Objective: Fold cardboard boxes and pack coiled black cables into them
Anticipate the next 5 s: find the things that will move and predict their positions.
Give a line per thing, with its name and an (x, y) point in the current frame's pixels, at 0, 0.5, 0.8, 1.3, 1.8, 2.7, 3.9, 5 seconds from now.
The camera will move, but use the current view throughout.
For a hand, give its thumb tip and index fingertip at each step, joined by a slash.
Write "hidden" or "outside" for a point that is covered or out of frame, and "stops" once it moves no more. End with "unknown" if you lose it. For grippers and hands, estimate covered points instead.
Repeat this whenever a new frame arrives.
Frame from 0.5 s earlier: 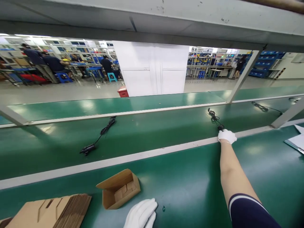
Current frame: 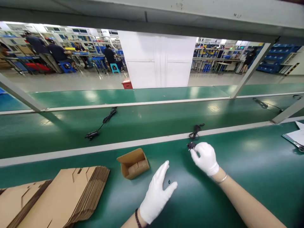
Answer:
coiled black cable: (195, 136) (172, 152) (172, 157) (177, 173) (173, 173) (176, 189) (149, 198) (131, 160)
left hand: (171, 182)/(168, 164) (167, 183)/(168, 173) (176, 171)/(166, 151) (182, 175)/(181, 166) unknown
right hand: (192, 149)/(194, 152) (180, 141)/(173, 139) (180, 151)/(178, 151) (168, 187)/(172, 172) (165, 172)/(167, 164) (166, 186)/(171, 187) (145, 220)/(147, 178) (133, 160)/(136, 145)

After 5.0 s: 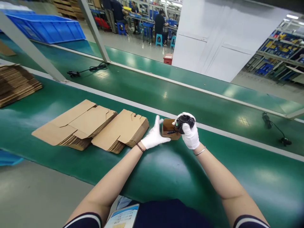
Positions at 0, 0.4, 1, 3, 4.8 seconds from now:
small brown cardboard box: (170, 129) (171, 128) (171, 124) (179, 134) (148, 79)
coiled black cable: (183, 123) (180, 120) (169, 128) (149, 78) (149, 78)
small brown cardboard box: (118, 129) (118, 129) (118, 129) (118, 129) (182, 142)
left hand: (170, 139)/(159, 116) (171, 135)/(169, 127) (173, 138)/(169, 131) (167, 135)/(166, 122) (175, 111)/(173, 119)
right hand: (184, 124)/(185, 115) (185, 122)/(185, 114) (167, 137)/(172, 127) (185, 135)/(183, 136) unknown

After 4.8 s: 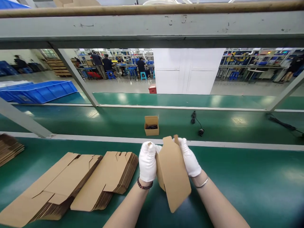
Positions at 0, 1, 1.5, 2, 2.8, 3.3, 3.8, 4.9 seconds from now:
small brown cardboard box: (173, 172) (171, 161) (174, 154) (175, 147) (163, 158) stops
coiled black cable: (285, 125) (285, 125) (285, 125) (285, 125) (285, 125) (245, 125) (240, 128) (214, 165)
left hand: (154, 144)/(156, 151) (165, 149)/(168, 152) (171, 168)/(162, 134) (167, 145)/(169, 135) (158, 164)/(144, 145) unknown

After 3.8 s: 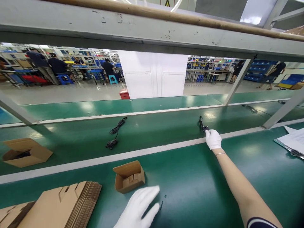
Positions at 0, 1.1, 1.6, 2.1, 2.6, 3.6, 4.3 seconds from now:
coiled black cable: (203, 125) (179, 170) (171, 178) (171, 187) (169, 189) (161, 187) (120, 174)
left hand: (154, 208)/(157, 190) (185, 180)/(178, 162) (179, 178)/(180, 171) unknown
right hand: (207, 131)/(208, 134) (186, 165)/(186, 165) (165, 176)/(170, 171) (171, 174)/(172, 176) (186, 150)/(186, 166) (154, 203)/(161, 170) (121, 173)/(129, 161)

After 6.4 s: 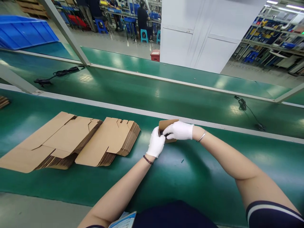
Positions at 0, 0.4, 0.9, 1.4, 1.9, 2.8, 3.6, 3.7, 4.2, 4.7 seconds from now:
small brown cardboard box: (168, 129) (167, 129) (166, 129) (180, 99) (114, 78) stops
coiled black cable: (162, 133) (164, 133) (162, 133) (159, 116) (155, 88) stops
small brown cardboard box: (105, 140) (105, 140) (105, 140) (107, 141) (126, 129) (186, 139) (174, 141) (175, 133) (177, 137) (185, 131)
left hand: (163, 135)/(164, 126) (163, 136)/(164, 127) (163, 135)/(162, 124) (132, 126)/(120, 124) (150, 122)/(136, 118) (183, 128)/(181, 124) (164, 110)/(158, 110) (167, 110)/(167, 107) (172, 123)/(174, 123) (177, 131)/(173, 111)
right hand: (169, 135)/(168, 137) (170, 135)/(174, 137) (170, 137)/(169, 138) (176, 112)/(175, 104) (155, 141)/(157, 120) (192, 115)/(192, 108) (179, 125)/(175, 116) (179, 123)/(180, 114) (186, 129)/(182, 123) (193, 133)/(195, 123)

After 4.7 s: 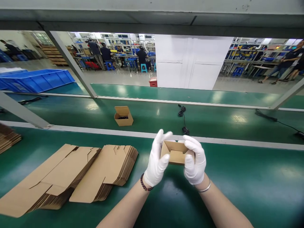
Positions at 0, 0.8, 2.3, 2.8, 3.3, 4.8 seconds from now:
small brown cardboard box: (177, 153) (178, 153) (167, 147) stops
coiled black cable: (276, 122) (276, 122) (276, 122) (247, 120) (241, 119) (217, 187)
left hand: (168, 155)/(166, 135) (169, 141)/(173, 135) (165, 152)/(166, 140) unknown
right hand: (186, 155)/(185, 145) (185, 176)/(178, 159) (213, 127)/(213, 124) (253, 136)/(257, 141) (253, 133)/(252, 135) (200, 184)/(208, 179)

